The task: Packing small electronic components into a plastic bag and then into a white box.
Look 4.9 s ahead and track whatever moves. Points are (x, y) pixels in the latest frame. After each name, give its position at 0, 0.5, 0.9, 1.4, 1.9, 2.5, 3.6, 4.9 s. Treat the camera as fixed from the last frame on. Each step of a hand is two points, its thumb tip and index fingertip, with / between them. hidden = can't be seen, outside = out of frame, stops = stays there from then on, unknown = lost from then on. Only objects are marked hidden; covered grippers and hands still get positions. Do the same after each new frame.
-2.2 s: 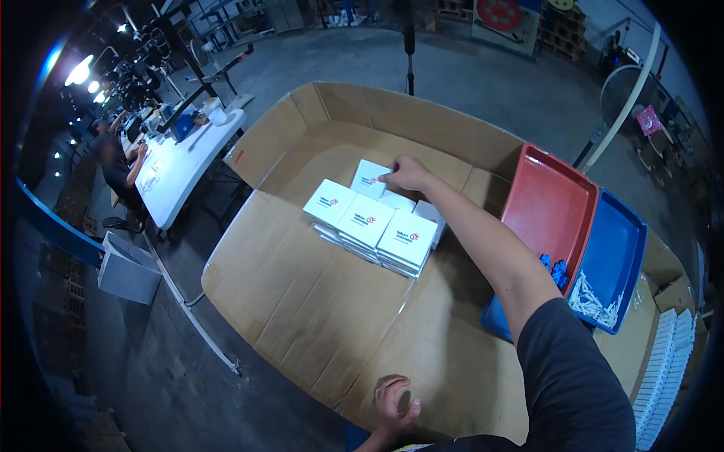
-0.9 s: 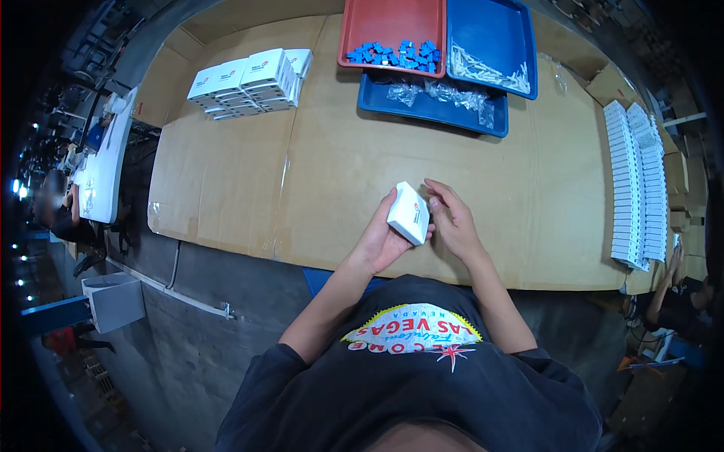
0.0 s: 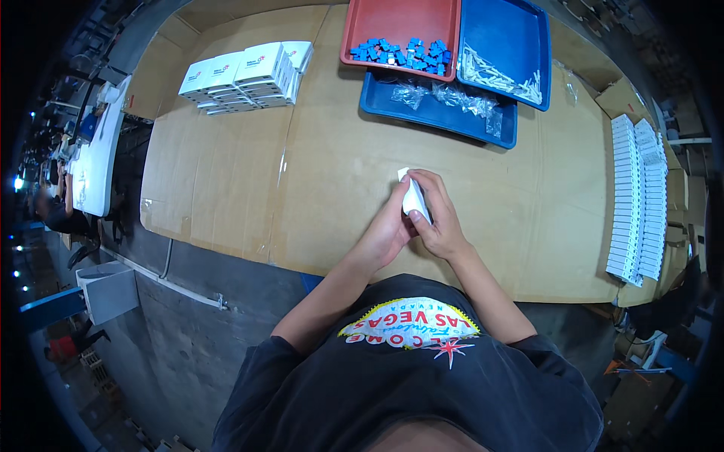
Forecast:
white plastic box base: (412, 197) (413, 198) (410, 198) (411, 201) (402, 195) (397, 196) (398, 195) (394, 188)
white box lid with logo: (420, 198) (419, 200) (416, 200) (418, 202) (407, 197) (402, 196) (404, 195) (404, 186)
left hand: (400, 179)/(423, 185) (404, 185)/(423, 186) (401, 186)/(421, 185) (403, 187)/(419, 188) (405, 187)/(391, 157) (397, 191)/(391, 161) (414, 209)/(393, 160) (407, 212)/(386, 153)
right hand: (408, 212)/(412, 174) (413, 226)/(416, 176) (417, 225)/(415, 177) (419, 226)/(415, 179) (410, 210)/(409, 180) (405, 217)/(403, 185) (399, 204)/(400, 177) (420, 190)/(401, 178)

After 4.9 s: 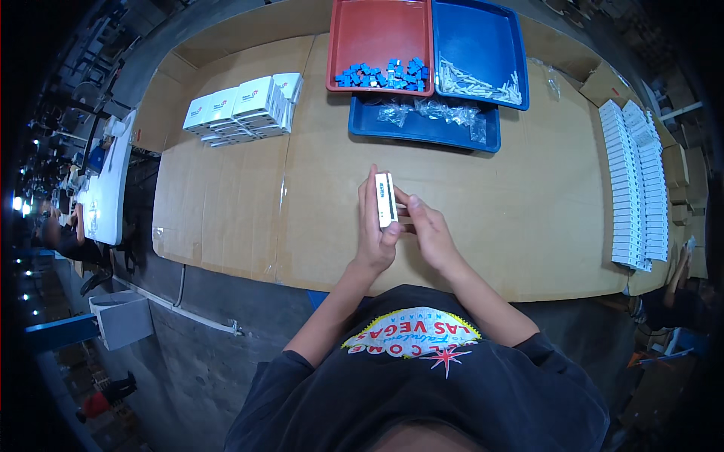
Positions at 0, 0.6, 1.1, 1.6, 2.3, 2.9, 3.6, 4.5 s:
white plastic box base: (384, 201) (412, 221) (416, 219) (389, 206) (390, 206) (389, 209) (398, 203) (389, 199)
white box lid with logo: (393, 199) (420, 221) (429, 218) (398, 202) (398, 201) (396, 205) (407, 200) (398, 199)
left hand: (395, 221)/(373, 170) (396, 203)/(423, 203) (403, 206)/(428, 206) (392, 199)/(384, 176) (393, 201)/(398, 195) (387, 202)/(401, 207) (414, 223)/(380, 170) (378, 206)/(386, 172)
right hand: (408, 201)/(391, 192) (404, 250)/(414, 195) (422, 252)/(425, 192) (419, 224)/(407, 194) (410, 227)/(406, 200) (408, 229)/(405, 204) (423, 209)/(411, 197) (398, 229)/(402, 195)

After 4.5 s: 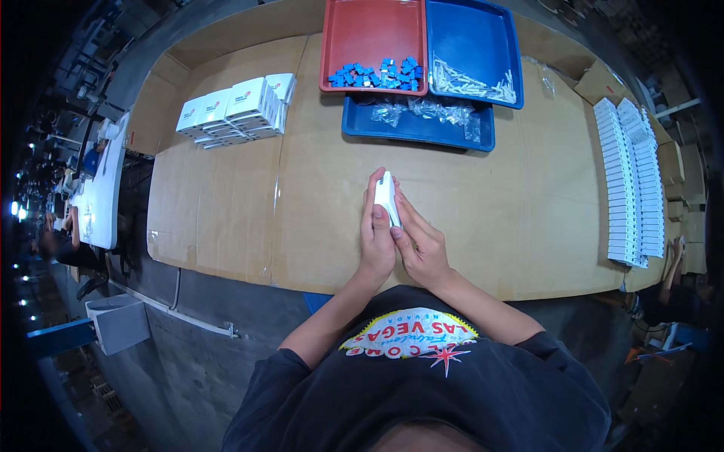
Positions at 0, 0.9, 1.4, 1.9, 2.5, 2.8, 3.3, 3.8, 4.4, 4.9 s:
white plastic box base: (384, 200) (389, 209) (387, 214) (388, 200) (403, 223) (402, 224) (391, 206) (387, 207) (382, 211) (393, 207)
white box lid with logo: (393, 200) (395, 208) (394, 213) (397, 198) (412, 222) (413, 223) (400, 202) (395, 203) (390, 207) (402, 204)
left hand: (373, 207)/(380, 173) (399, 218)/(381, 177) (377, 228)/(384, 187) (397, 219)/(377, 169) (377, 196)/(418, 198) (379, 200)/(416, 201) (388, 198)/(382, 179) (385, 199)/(395, 195) (377, 202)/(392, 207) (400, 229)/(381, 176)
right hand: (394, 230)/(396, 196) (390, 215)/(394, 191) (391, 223)/(389, 194) (409, 198)/(394, 188) (398, 255)/(404, 197) (400, 255)/(408, 199) (422, 209)/(410, 183) (406, 229)/(404, 199) (401, 229)/(398, 205) (408, 210)/(398, 200)

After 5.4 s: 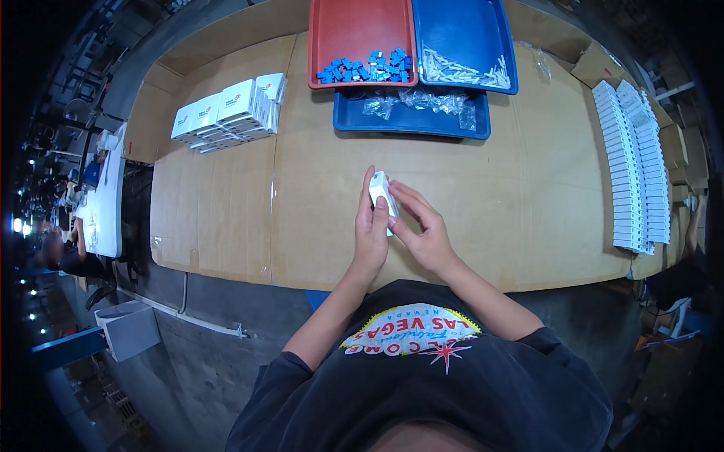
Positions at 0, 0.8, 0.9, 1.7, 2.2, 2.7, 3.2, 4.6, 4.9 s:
left hand: (382, 198)/(376, 173) (373, 204)/(374, 174) (375, 203)/(373, 171) (393, 215)/(375, 176) (377, 223)/(375, 183) (371, 230)/(373, 186) (357, 196)/(372, 173) (379, 194)/(384, 184) (386, 198)/(377, 182)
right hand: (389, 223)/(390, 189) (395, 229)/(393, 195) (395, 225)/(393, 192) (391, 208)/(382, 193) (393, 211)/(377, 199) (392, 213)/(376, 202) (391, 226)/(395, 186) (400, 220)/(392, 190) (400, 220)/(396, 193)

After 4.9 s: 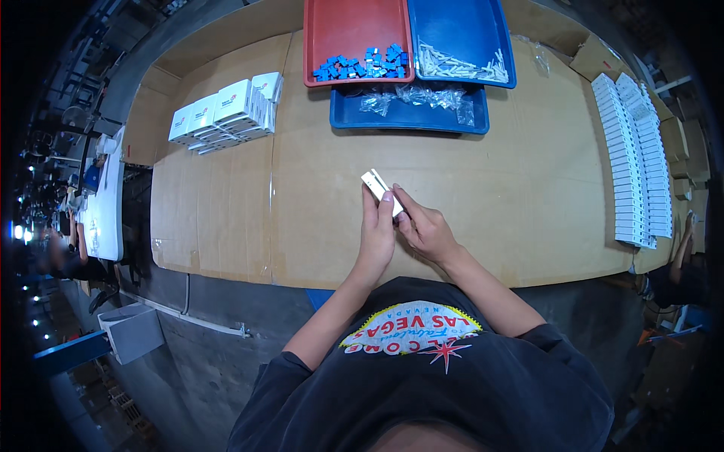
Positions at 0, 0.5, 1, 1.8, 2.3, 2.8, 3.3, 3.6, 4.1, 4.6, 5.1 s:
white plastic box base: (380, 195) (379, 199) (382, 198) (372, 199) (367, 200) (397, 207) (411, 211) (400, 199) (382, 202) (385, 195) (401, 214)
white box lid with logo: (387, 191) (386, 196) (390, 195) (378, 197) (377, 194) (405, 207) (425, 207) (413, 196) (392, 199) (396, 191) (414, 216)
left hand: (385, 195)/(376, 179) (380, 199)/(383, 185) (390, 213)/(365, 167) (366, 194)/(364, 167) (355, 191)/(360, 164) (395, 203)/(391, 168) (428, 232)/(412, 177) (417, 222)/(386, 167) (396, 214)/(375, 173) (395, 209)/(370, 166) (388, 194)/(417, 193)
right hand: (399, 217)/(395, 190) (400, 220)/(394, 195) (404, 193)/(391, 190) (384, 218)/(382, 191) (386, 212)/(381, 186) (408, 201)/(385, 206) (405, 202)/(389, 200) (413, 191)/(397, 190) (395, 205)/(380, 198) (402, 194)/(388, 191) (401, 245)/(401, 187)

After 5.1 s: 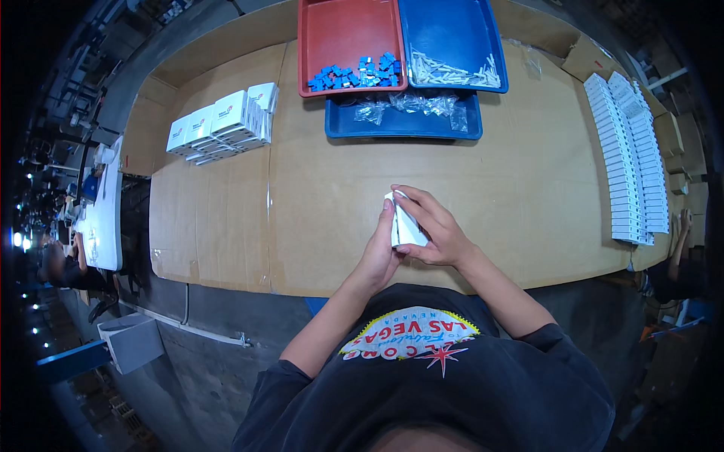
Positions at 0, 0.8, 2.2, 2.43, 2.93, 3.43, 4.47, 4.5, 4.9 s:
white plastic box base: (396, 221) (385, 206) (377, 200) stops
white box lid with logo: (408, 223) (428, 194) (416, 198) stops
small clear plastic bag: hidden hidden (377, 114) (381, 115) (385, 195) (376, 200) (381, 198) stops
left hand: (383, 202)/(412, 201) (365, 197)/(382, 183) (386, 241)/(380, 216) (374, 231)/(367, 208) (375, 185)/(382, 189) (360, 186)/(361, 190) (379, 201)/(375, 200) (379, 202)/(376, 201) (371, 189)/(382, 196)
right hand: (396, 252)/(395, 195) (436, 193)/(444, 170) (361, 137)/(378, 130) (378, 122)/(388, 115) (398, 188)/(394, 165) (396, 192)/(391, 191) (391, 193)/(395, 195) (393, 192)/(397, 194) (397, 203)/(393, 198)

